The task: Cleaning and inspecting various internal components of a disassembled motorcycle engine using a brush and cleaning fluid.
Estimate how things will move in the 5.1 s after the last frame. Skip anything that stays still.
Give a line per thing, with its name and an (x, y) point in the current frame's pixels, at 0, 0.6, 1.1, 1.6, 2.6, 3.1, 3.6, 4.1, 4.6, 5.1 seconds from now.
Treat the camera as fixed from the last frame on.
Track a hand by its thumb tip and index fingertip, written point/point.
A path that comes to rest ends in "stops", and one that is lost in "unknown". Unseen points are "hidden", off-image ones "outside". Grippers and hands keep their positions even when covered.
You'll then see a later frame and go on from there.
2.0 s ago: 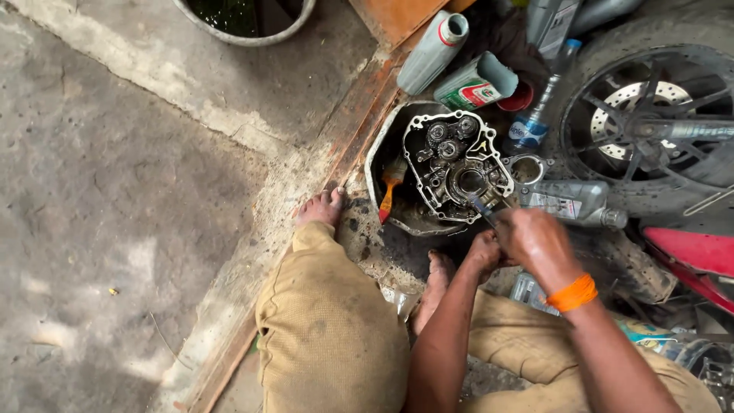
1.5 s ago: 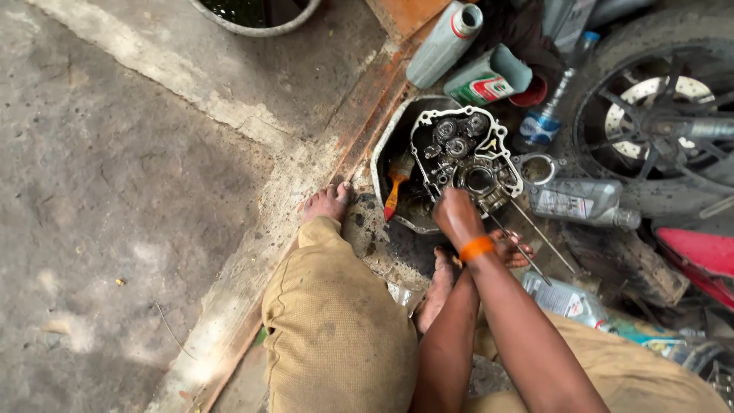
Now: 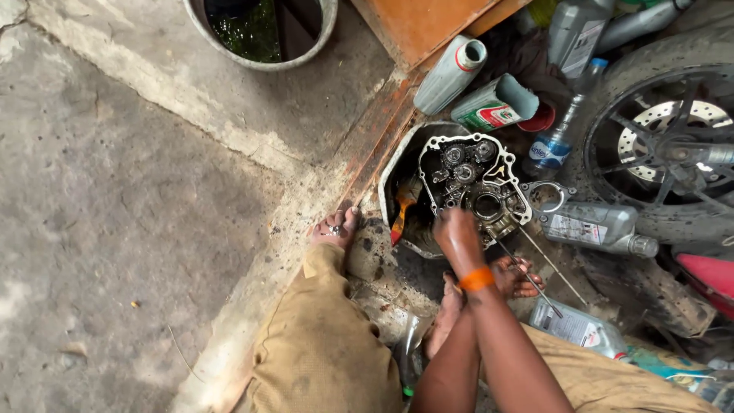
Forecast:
engine crankcase half with gears and long studs: (474, 187) (461, 188) (469, 182) (465, 186) (468, 190) (460, 197) (459, 193) (475, 192) (478, 193) (443, 194)
thin metal scraper blade: hidden hidden (453, 207) hidden hidden (509, 232) (478, 236) (482, 229) (483, 255) (545, 294)
left hand: (351, 210)/(340, 213) (353, 210)/(342, 212) (351, 214)/(338, 215) (349, 216)/(337, 216) (440, 257)/(435, 252) (472, 267)/(475, 275) (477, 262)/(476, 268) (486, 266)/(485, 269) (472, 261)/(475, 263) (433, 253)/(428, 262)
right hand: (439, 213)/(442, 222) (444, 220)/(450, 214) (468, 215)/(466, 221) (440, 222)/(441, 231) (456, 221)/(458, 235) (521, 246)/(519, 245) (482, 252)/(478, 262) (490, 240)/(487, 247) (496, 276)/(494, 281) (573, 312)/(574, 317)

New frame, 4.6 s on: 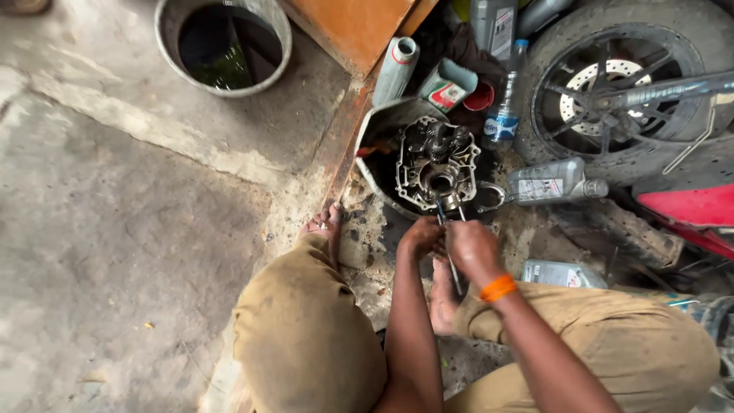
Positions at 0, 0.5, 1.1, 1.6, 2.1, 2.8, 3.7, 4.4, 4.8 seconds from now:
engine crankcase half with gears and long studs: (437, 165) (406, 172) (412, 174) (423, 191) (465, 206) (465, 206) (431, 181) (415, 177) (441, 195)
angular metal wash pan: (411, 161) (411, 161) (411, 161) (411, 161) (420, 187) (435, 201) (393, 172) (409, 181) (414, 195)
thin metal scraper blade: (442, 215) (480, 227) (483, 231) (467, 226) (461, 225) hidden hidden hidden hidden
left hand: (445, 228)/(450, 229) (411, 228)/(409, 237) (404, 235)/(406, 244) (413, 244)/(403, 241) (431, 184)/(414, 173) (417, 182)/(413, 169) (344, 154)/(326, 154) (351, 217)/(344, 221) (381, 240)/(381, 241)
right hand: (456, 230)/(456, 235) (507, 238)/(509, 242) (509, 235)/(498, 229) (487, 231)/(478, 219) (485, 230)/(471, 220) (470, 250)/(464, 229) (435, 224)/(427, 232) (452, 192)/(455, 189) (456, 176)/(472, 178)

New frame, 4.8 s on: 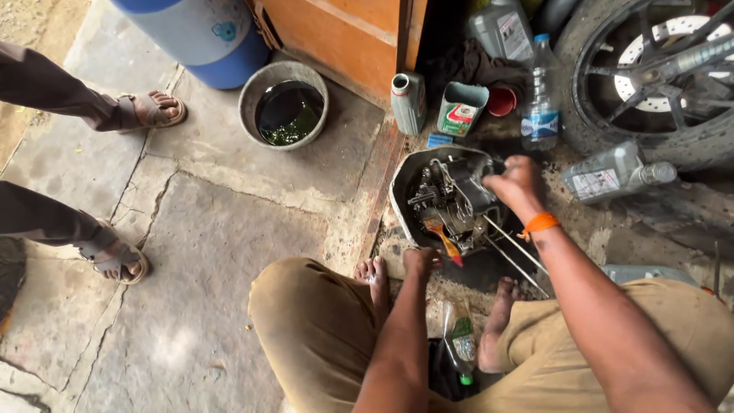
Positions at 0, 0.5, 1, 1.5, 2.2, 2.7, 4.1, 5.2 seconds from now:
engine crankcase half with gears and long studs: (460, 201) (455, 198) (463, 193) (486, 203) (505, 208) (511, 163) (446, 113) (440, 177)
left hand: (437, 249)/(438, 250) (442, 246)/(443, 253) (441, 250)/(441, 254) (427, 226)/(411, 214) (484, 230)/(470, 165) (478, 197)/(455, 149) (403, 126)/(416, 122) (421, 163)/(405, 183)
right hand: (487, 178)/(505, 178) (466, 164)/(487, 145) (468, 165)/(487, 161) (497, 174)/(518, 171) (489, 192)/(506, 171) (504, 151)/(534, 125) (485, 178)/(531, 101) (460, 281)/(454, 266)

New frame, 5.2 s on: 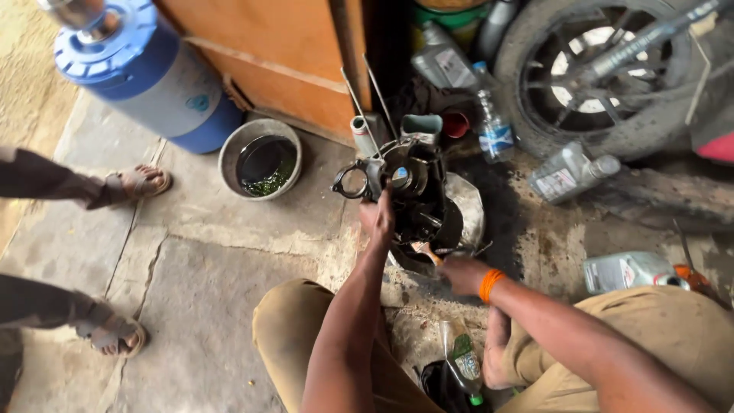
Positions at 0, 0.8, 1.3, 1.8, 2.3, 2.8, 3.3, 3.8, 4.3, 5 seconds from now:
engine crankcase half with gears and long studs: (408, 193) (417, 206) (414, 203) (416, 202) (415, 203) (412, 202) (409, 203) (415, 203) (422, 206) (426, 208)
orange-handled paintbrush: (429, 252) (446, 234) (457, 207) (452, 213) (449, 212) (451, 209) (457, 198) (458, 188) (457, 173) (476, 230)
left hand: (390, 183)/(380, 204) (397, 192)/(389, 197) (390, 189)/(386, 198) (394, 191)/(383, 198) (392, 192)/(387, 198) (392, 191)/(385, 198) (384, 190)/(384, 201) (390, 191)/(385, 198) (402, 192)/(385, 197) (406, 195)/(391, 204)
right hand: (447, 288)/(440, 275) (458, 236)/(454, 229) (461, 207)/(460, 198) (456, 219)/(455, 211) (453, 225)/(453, 219) (458, 215)/(457, 207) (465, 203)/(463, 197) (463, 192)/(462, 186) (461, 179)/(461, 174) (469, 228)/(475, 230)

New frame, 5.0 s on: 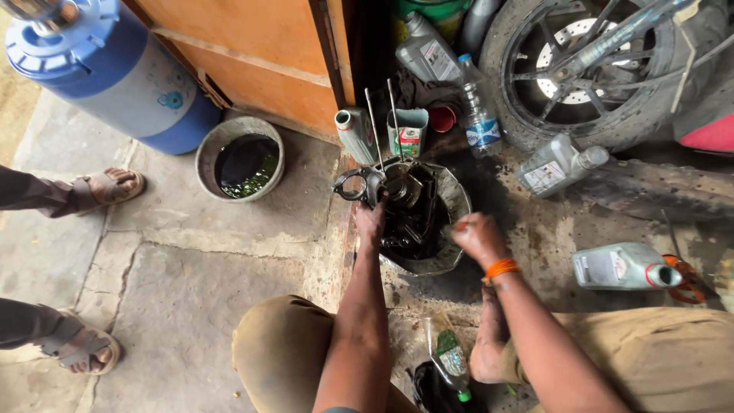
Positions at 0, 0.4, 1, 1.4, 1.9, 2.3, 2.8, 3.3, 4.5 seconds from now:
engine crankcase half with gears and long studs: (407, 206) (407, 202) (404, 202) (407, 198) (405, 200) (405, 198) (404, 198) (409, 204) (398, 181)
orange-handled paintbrush: (459, 227) (451, 193) (453, 189) (449, 193) (452, 199) (456, 207) (443, 193) (458, 189) (416, 257)
left hand: (386, 194)/(372, 203) (391, 193)/(372, 202) (393, 193)/(370, 193) (393, 193)/(372, 193) (394, 192)/(372, 188) (392, 187)/(371, 185) (390, 188)/(369, 189) (391, 194)/(368, 197) (381, 178)/(367, 184)
right hand: (452, 226)/(457, 228) (444, 197)/(448, 194) (443, 186)/(449, 185) (445, 190)/(449, 188) (444, 193)/(449, 194) (447, 197)/(452, 195) (436, 187)/(441, 185) (449, 190)/(452, 187) (453, 245)/(458, 230)

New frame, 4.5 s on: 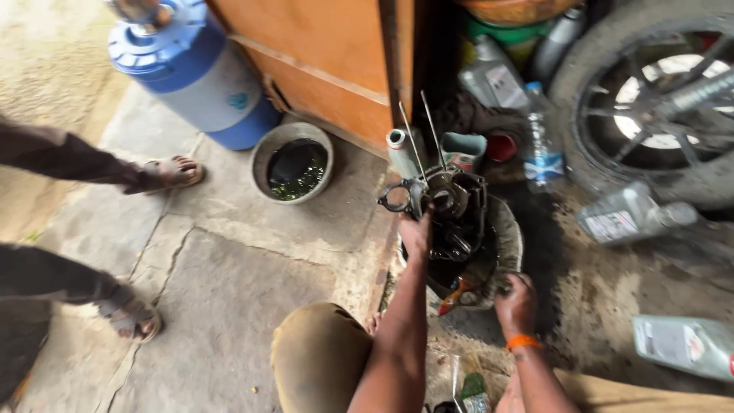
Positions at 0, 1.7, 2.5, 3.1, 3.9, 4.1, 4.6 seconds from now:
orange-handled paintbrush: (455, 295) (455, 295) (456, 298) (457, 300) (477, 274) (474, 264) (449, 296)
left hand: (432, 206)/(416, 209) (471, 247)/(461, 242) (477, 327)/(467, 292) (502, 353)/(505, 334) (427, 248)/(431, 247) (439, 255)/(434, 252) (436, 244)/(429, 246)
right hand: (498, 287)/(505, 273) (582, 170)/(586, 164) outside/(641, 145) (529, 264)/(531, 254) (482, 257)/(485, 260) (490, 259)/(491, 264) (485, 286)/(469, 271)

